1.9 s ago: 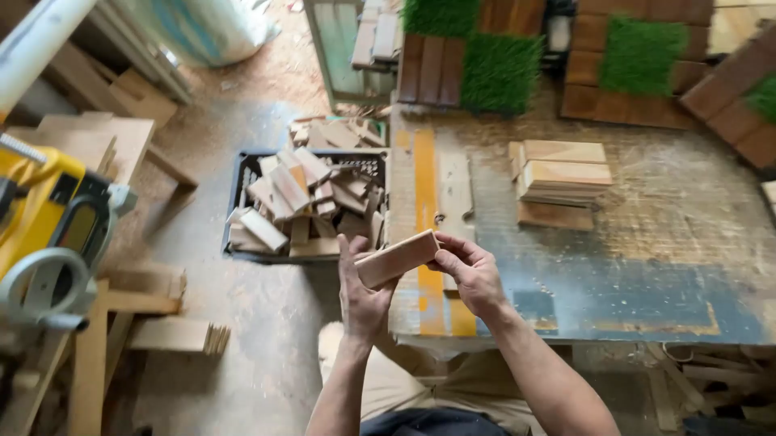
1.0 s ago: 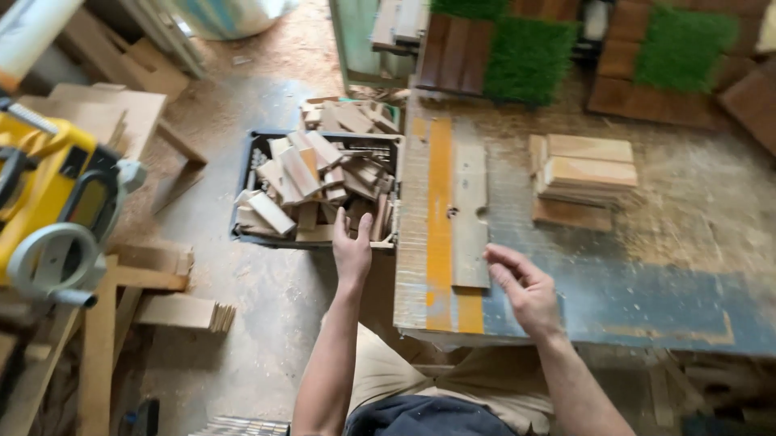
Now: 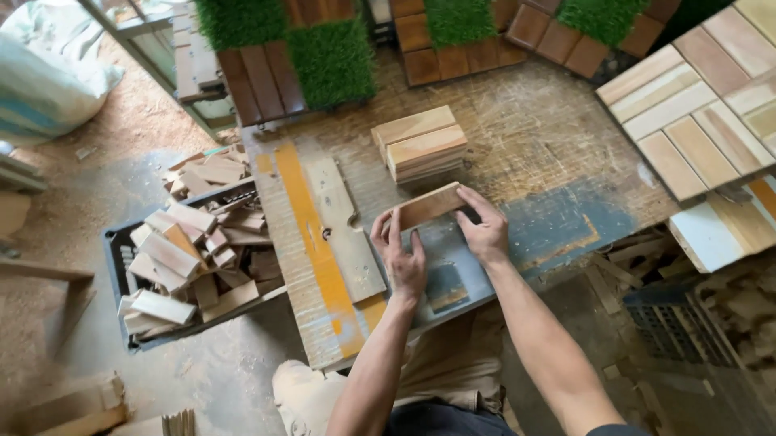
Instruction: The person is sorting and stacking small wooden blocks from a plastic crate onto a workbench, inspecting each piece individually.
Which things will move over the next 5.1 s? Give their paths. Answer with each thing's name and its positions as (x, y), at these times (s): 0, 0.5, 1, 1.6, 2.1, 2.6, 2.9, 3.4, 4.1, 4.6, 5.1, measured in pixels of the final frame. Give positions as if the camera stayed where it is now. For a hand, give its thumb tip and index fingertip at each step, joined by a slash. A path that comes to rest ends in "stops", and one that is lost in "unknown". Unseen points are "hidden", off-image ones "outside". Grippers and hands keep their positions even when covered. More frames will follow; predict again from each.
brown wooden block: (426, 207) (309, 295) (299, 307) (304, 282) (293, 253) (293, 247) (292, 244) (292, 243) (291, 241) stops
left hand: (414, 231)/(394, 206) (297, 309)/(262, 298) (281, 307)/(264, 307) (304, 292)/(290, 277) (296, 263)/(280, 247) (294, 258)/(278, 242) (294, 255)/(278, 239) (294, 253)/(279, 238) (293, 252)/(277, 237) stops
right hand: (455, 213)/(457, 191) (343, 287)/(338, 275) (311, 317)/(306, 286) (313, 293)/(308, 265) (304, 262)/(299, 237) (304, 256)/(299, 231) (303, 254)/(298, 228) (303, 252)/(298, 226) (301, 252)/(295, 224) (299, 250)/(294, 223) (298, 246)/(295, 219)

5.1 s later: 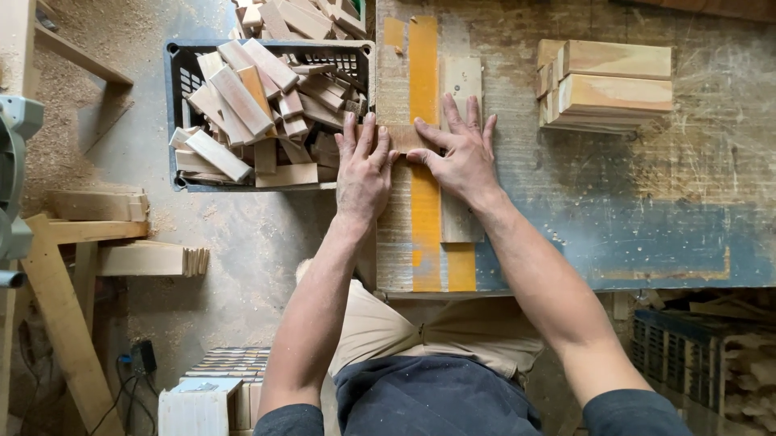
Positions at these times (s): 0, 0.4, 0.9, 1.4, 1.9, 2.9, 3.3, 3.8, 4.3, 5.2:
brown wooden block: (399, 138) (399, 117) (404, 67) (410, 90) (395, 237) (409, 166) (408, 159) (408, 153) (408, 147) (406, 125)
left hand: (399, 153)/(387, 128) (399, 132)/(387, 107) (397, 82)/(388, 59) (404, 116)/(394, 109) (375, 234)/(351, 213) (413, 179)/(398, 150) (411, 173)/(397, 143) (412, 167)/(397, 137) (411, 161)/(397, 132) (411, 141)/(397, 112)
right hand: (409, 155)/(416, 121) (410, 134)/(415, 100) (414, 81)/(417, 45) (473, 133)/(475, 112) (411, 251)/(411, 222) (418, 183)/(417, 159) (418, 176)/(416, 153) (418, 171)/(417, 146) (418, 163)/(417, 139) (418, 141)/(418, 120)

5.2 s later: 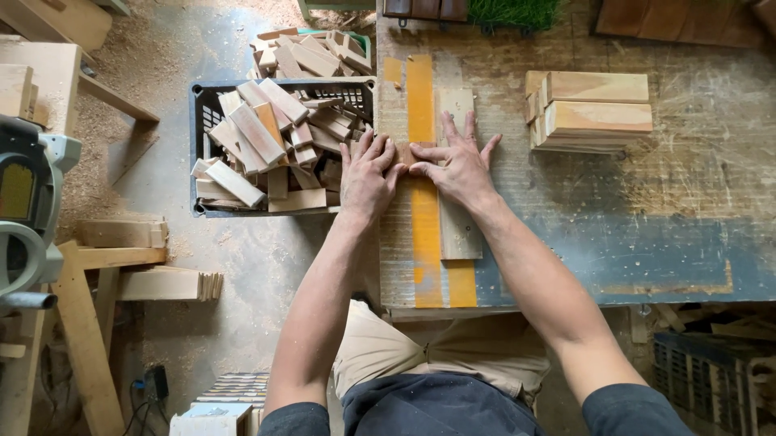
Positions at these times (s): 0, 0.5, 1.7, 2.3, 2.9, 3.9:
brown wooden block: (401, 153) (401, 105) (402, 231) (329, 176) hidden (359, 156)
pale wooden block with orange grain: (603, 116) (603, 116) (603, 116) (603, 116) (603, 116) (418, 204)
left hand: (407, 167)/(394, 141) (406, 121)/(397, 101) (365, 271)/(353, 241) (311, 220)/(298, 216) (425, 198)/(414, 177) (395, 235)/(376, 220)
right hand: (413, 167)/(412, 148) (414, 122)/(408, 103) (447, 254)/(459, 219) (413, 272)/(410, 258) (604, 206)/(614, 189) (466, 228)/(478, 207)

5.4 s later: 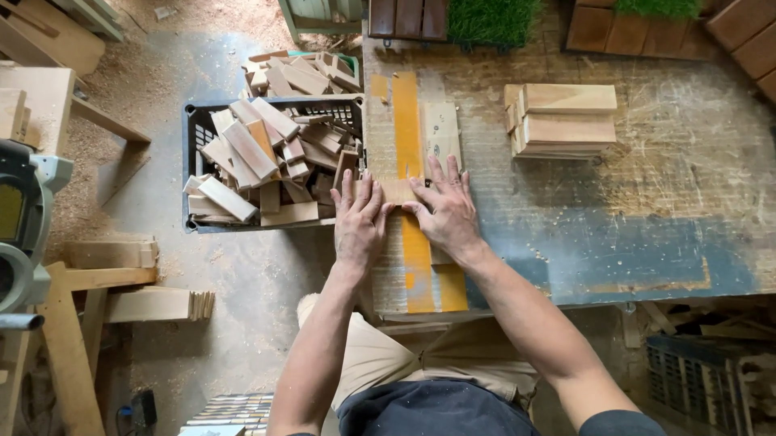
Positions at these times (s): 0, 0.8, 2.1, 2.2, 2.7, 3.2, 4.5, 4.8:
pale wooden block with orange grain: (393, 191) (394, 180) (392, 125) (393, 115) (353, 215) (380, 246) (388, 189) (389, 184)
left hand: (394, 204)/(380, 181) (393, 193)/(379, 171) (390, 137)/(377, 117) (388, 132)/(368, 100) (356, 212)/(322, 201) (379, 256)/(345, 242) (400, 204)/(381, 179) (399, 198)/(380, 176)
right hand: (404, 206)/(412, 181) (404, 194)/(410, 168) (401, 143)/(406, 113) (418, 138)/(423, 111) (446, 234)/(448, 194) (407, 281)/(407, 252) (406, 205)/(406, 183) (405, 199)/(405, 179)

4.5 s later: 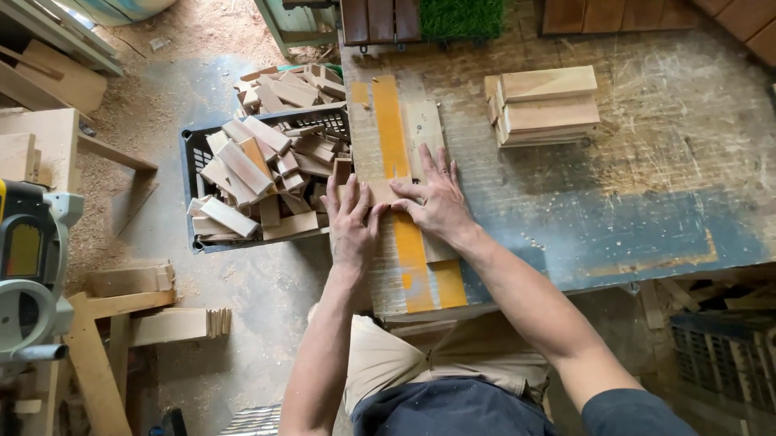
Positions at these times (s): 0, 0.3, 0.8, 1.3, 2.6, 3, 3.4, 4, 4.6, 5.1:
pale wooden block with orange grain: (381, 191) (381, 186) (380, 171) (375, 131) (365, 273) (338, 185) stops
light tan wooden block: (552, 114) (552, 114) (552, 114) (552, 114) (552, 114) (552, 114) (552, 114) (516, 160) (377, 247) (389, 238)
left hand: (387, 206)/(367, 183) (386, 200)/(366, 180) (383, 183)/(364, 163) (377, 145)/(360, 125) (339, 319)/(339, 300) (306, 211)/(292, 219) (469, 199)/(455, 177) (515, 188)/(498, 162) (372, 269)/(343, 252) (387, 252)/(375, 235)
right hand: (393, 206)/(392, 185) (392, 200)/(390, 180) (390, 183)/(387, 163) (380, 142)/(381, 125) (359, 290)/(345, 268) (432, 278)/(428, 243) (573, 175)/(590, 153) (559, 179)/(573, 165) (404, 265)/(403, 244) (405, 253)/(409, 232)

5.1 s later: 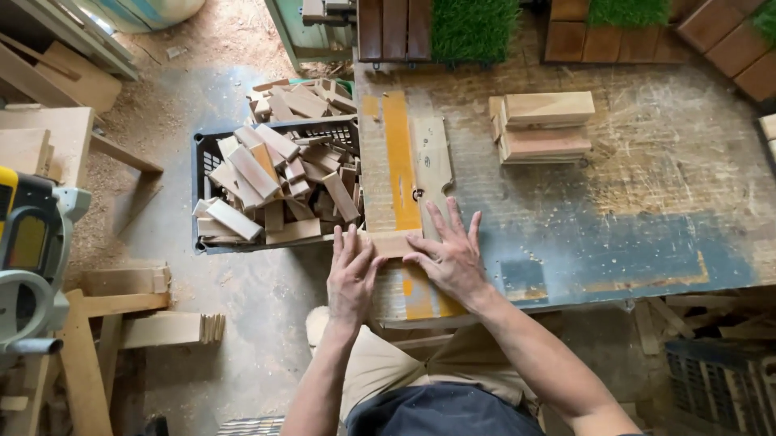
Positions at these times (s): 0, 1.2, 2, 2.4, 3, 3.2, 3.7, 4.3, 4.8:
light tan wooden block: (387, 245) (382, 186) (386, 132) (385, 157) (378, 263) (389, 251) (388, 211) (385, 190) (385, 168)
left hand: (385, 257)/(374, 240) (379, 197)/(367, 181) (374, 146)/(371, 112) (385, 184)/(375, 171) (371, 270)/(337, 246) (393, 266)/(377, 246) (392, 222)/(374, 203) (389, 202)/(372, 183) (386, 178)/(369, 161)
right hand: (402, 258)/(407, 239) (395, 195)/(397, 176) (398, 136)/(401, 114) (425, 206)/(427, 183) (404, 276)/(401, 251) (404, 267)/(404, 247) (401, 224)/(399, 206) (400, 201)/(395, 185) (396, 177)/(392, 163)

